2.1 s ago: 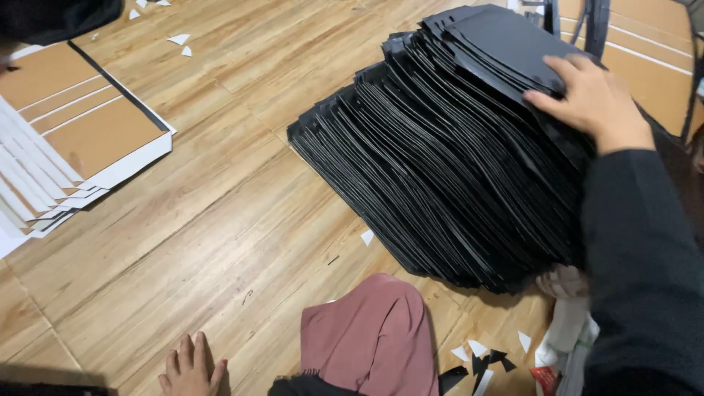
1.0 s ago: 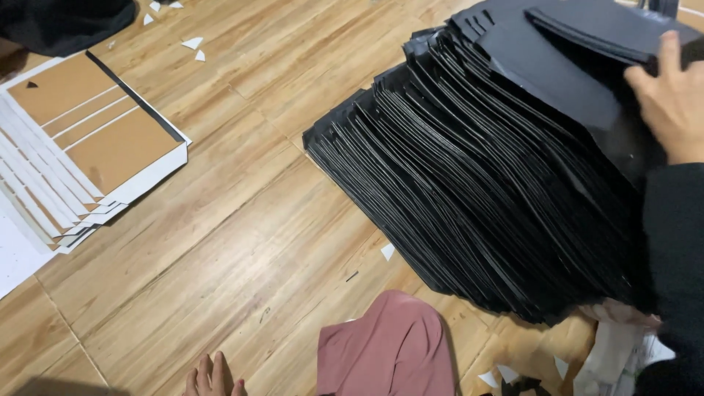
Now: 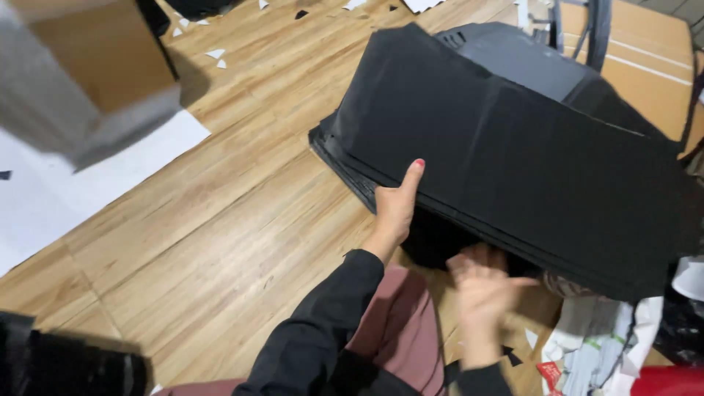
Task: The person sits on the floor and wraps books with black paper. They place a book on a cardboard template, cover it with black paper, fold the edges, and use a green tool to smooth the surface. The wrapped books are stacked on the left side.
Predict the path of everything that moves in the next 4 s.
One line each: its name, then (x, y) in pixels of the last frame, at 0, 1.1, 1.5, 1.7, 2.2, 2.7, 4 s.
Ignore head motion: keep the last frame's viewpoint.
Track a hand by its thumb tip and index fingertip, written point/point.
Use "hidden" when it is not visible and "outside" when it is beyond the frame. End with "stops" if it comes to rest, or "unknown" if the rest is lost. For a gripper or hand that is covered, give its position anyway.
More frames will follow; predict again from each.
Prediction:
bundle of black covers: (506, 165) outside outside stops
fanned stack of cardboard cover blanks: (66, 77) (66, 77) (277, 229) (267, 235) (257, 239) (250, 250) (196, 247)
left hand: (420, 160)/(414, 160) outside unknown
right hand: (537, 281)/(498, 257) (2, 395)/(25, 363) (364, 206)/(373, 203) (361, 196)/(366, 205) (327, 193)/(339, 199) (330, 223)/(331, 224) (349, 280)/(368, 273)

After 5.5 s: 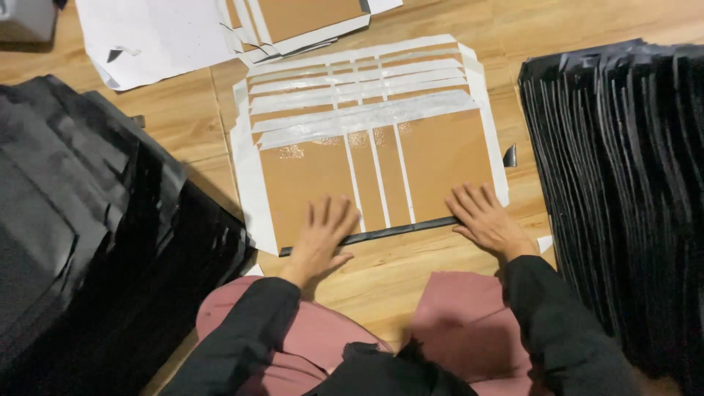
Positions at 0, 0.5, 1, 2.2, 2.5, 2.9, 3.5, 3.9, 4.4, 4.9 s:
black paper-wrapped cardboard cover: (380, 176) (376, 190) (405, 249) (386, 195) (384, 207) (390, 210) stops
small green smoothing tool: hidden hidden hidden hidden hidden hidden hidden hidden (568, 282) (371, 253)
left hand: (352, 250)/(354, 206) (349, 231)/(358, 215) (352, 281)/(355, 284) (324, 194)/(317, 156) (338, 213)/(338, 174) (391, 256)/(394, 225) (395, 269)/(394, 234) (435, 332)/(442, 319) (396, 301)/(391, 295) (349, 273)/(340, 222)
right hand: (449, 228)/(445, 198) (433, 222)/(421, 207) (491, 277)/(466, 261) (432, 151)/(425, 140) (433, 170)/(424, 147) (417, 216)/(436, 197) (538, 256)/(545, 256) (563, 312)/(557, 301) (563, 290)/(567, 289) (380, 263)/(387, 252)

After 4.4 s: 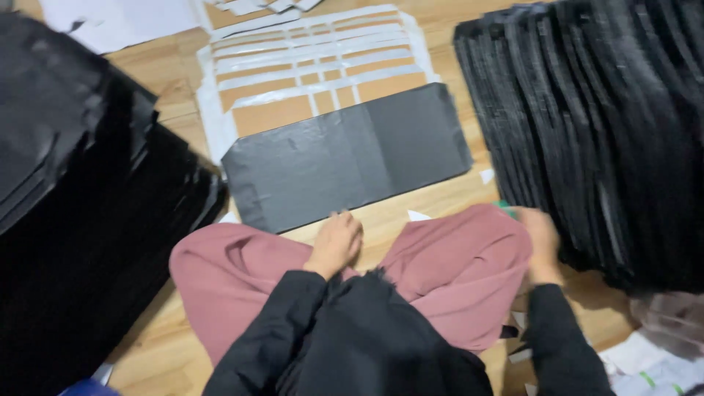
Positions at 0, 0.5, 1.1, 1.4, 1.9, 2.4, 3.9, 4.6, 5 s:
black paper-wrapped cardboard cover: (350, 156) (350, 156) (350, 156) (350, 156) (350, 156) (350, 156) (33, 50) (8, 156) (8, 156)
small green smoothing tool: (507, 209) (334, 197) (374, 187) (401, 180) (439, 170) (471, 173) hidden (487, 179) (487, 179)
left hand: (360, 236)/(355, 232) (315, 214)/(303, 167) (296, 213)/(306, 169) (286, 194)/(305, 167) (284, 197)/(306, 168) (283, 198)/(298, 167) outside outside (301, 194)/(296, 165)
right hand: (504, 215)/(508, 216) (343, 205)/(349, 195) (375, 201)/(384, 194) (298, 236)/(294, 229) (424, 189)/(440, 179) (467, 185)/(474, 178) (289, 26)/(323, 36) (291, 126)/(301, 116) (461, 180)/(477, 173)

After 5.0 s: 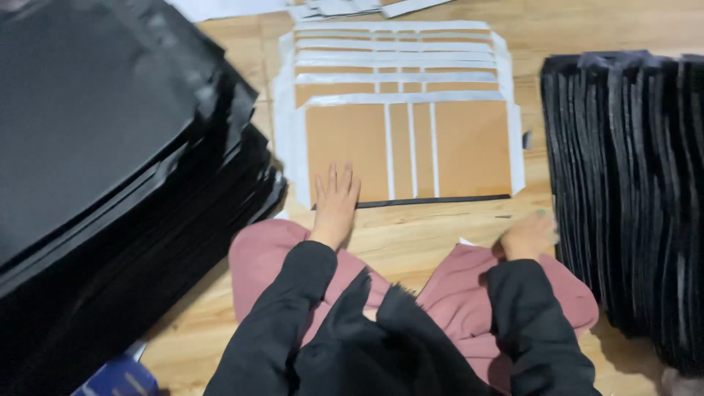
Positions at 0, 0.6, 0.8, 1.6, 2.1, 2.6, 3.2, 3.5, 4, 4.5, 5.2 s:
black paper-wrapped cardboard cover: (411, 151) (415, 149) (417, 141) (450, 231) (420, 158) (416, 161) (410, 163) stops
small green smoothing tool: (545, 228) (545, 228) (545, 228) (545, 228) (545, 228) (545, 228) (472, 193) (402, 202) (466, 183) (340, 241) (487, 244)
left hand: (356, 207)/(358, 178) (363, 199)/(373, 183) (367, 192)/(382, 182) (364, 237)/(372, 237) (344, 154)/(353, 118) (374, 156)/(384, 138) (349, 217)/(347, 169) (350, 217)/(345, 168) (352, 212)/(347, 164) (330, 193)/(345, 165) (352, 220)/(351, 224)
right hand: (516, 222)/(533, 218) (434, 205)/(432, 190) (426, 205)/(425, 182) (523, 225)/(519, 225) (479, 126)/(477, 113) (461, 118)/(460, 105) (471, 211)/(475, 204) (410, 214)/(415, 209) (462, 195)/(479, 189) (350, 239)/(351, 236) (499, 182)/(504, 192)

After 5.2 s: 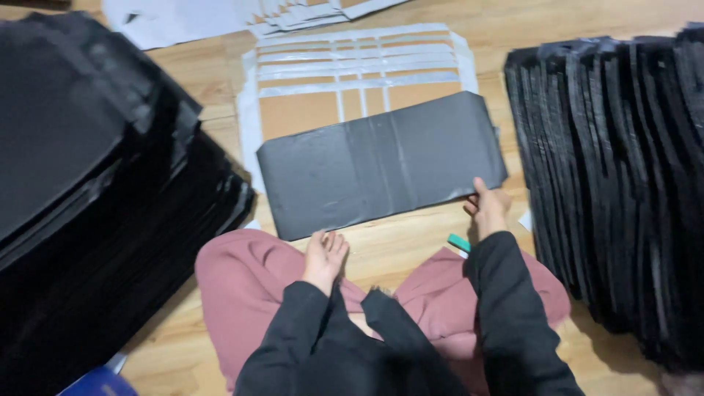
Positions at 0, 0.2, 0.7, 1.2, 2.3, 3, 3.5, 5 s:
black paper-wrapped cardboard cover: (383, 165) (388, 166) (366, 71) outside (35, 141) stops
black paper-wrapped cardboard cover: (363, 102) (363, 102) (363, 102) (363, 102) (364, 122) (382, 208) (381, 171) (369, 158)
small green smoothing tool: (460, 244) (460, 244) (460, 244) (460, 244) (460, 244) (460, 244) (460, 244) (406, 208)
left hand: (324, 229)/(327, 233) (320, 221)/(323, 228) (219, 198)/(226, 219) outside (341, 187)/(346, 163) (308, 238)/(316, 228) (289, 177)/(297, 151) (319, 222)/(307, 171)
right hand: (475, 180)/(482, 189) (488, 185)/(494, 193) (506, 162)/(505, 164) (86, 130)/(126, 106) (406, 170)/(403, 160) (452, 239)/(438, 224) (450, 158)/(457, 130) (398, 223)/(408, 217)

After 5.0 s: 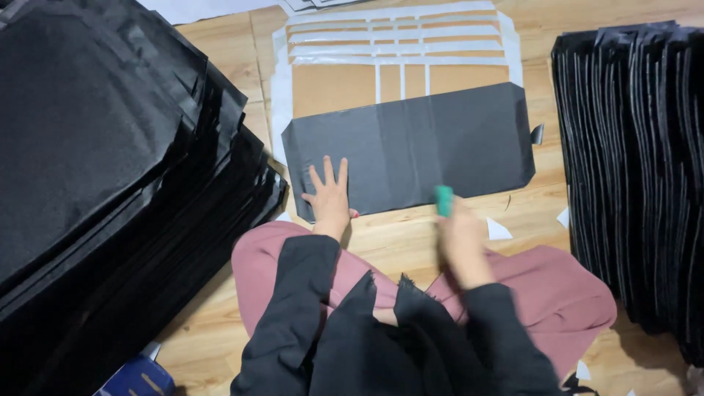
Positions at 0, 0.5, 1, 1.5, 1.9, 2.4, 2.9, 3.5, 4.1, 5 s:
black paper-wrapped cardboard cover: (409, 152) (409, 152) (409, 152) (409, 152) (409, 152) (406, 152) (407, 139) (422, 130) outside outside
small green smoothing tool: (444, 202) (516, 177) (482, 176) (387, 190) (549, 183) (564, 178) stops
left hand: (353, 215)/(344, 162) (356, 216)/(343, 161) (354, 217)/(344, 162) (331, 200)/(343, 164) (333, 202)/(336, 162) (327, 210)/(320, 219) (319, 198)/(316, 204) (335, 193)/(330, 197) outside outside
right hand: (436, 218)/(446, 212) (502, 189)/(515, 184) (471, 191)/(487, 180) (392, 213)/(402, 196) (529, 191)/(560, 189) (515, 177)/(523, 182) (507, 165)/(503, 176) (506, 167)/(505, 174) (233, 68)/(256, 68) (177, 143)/(224, 84)

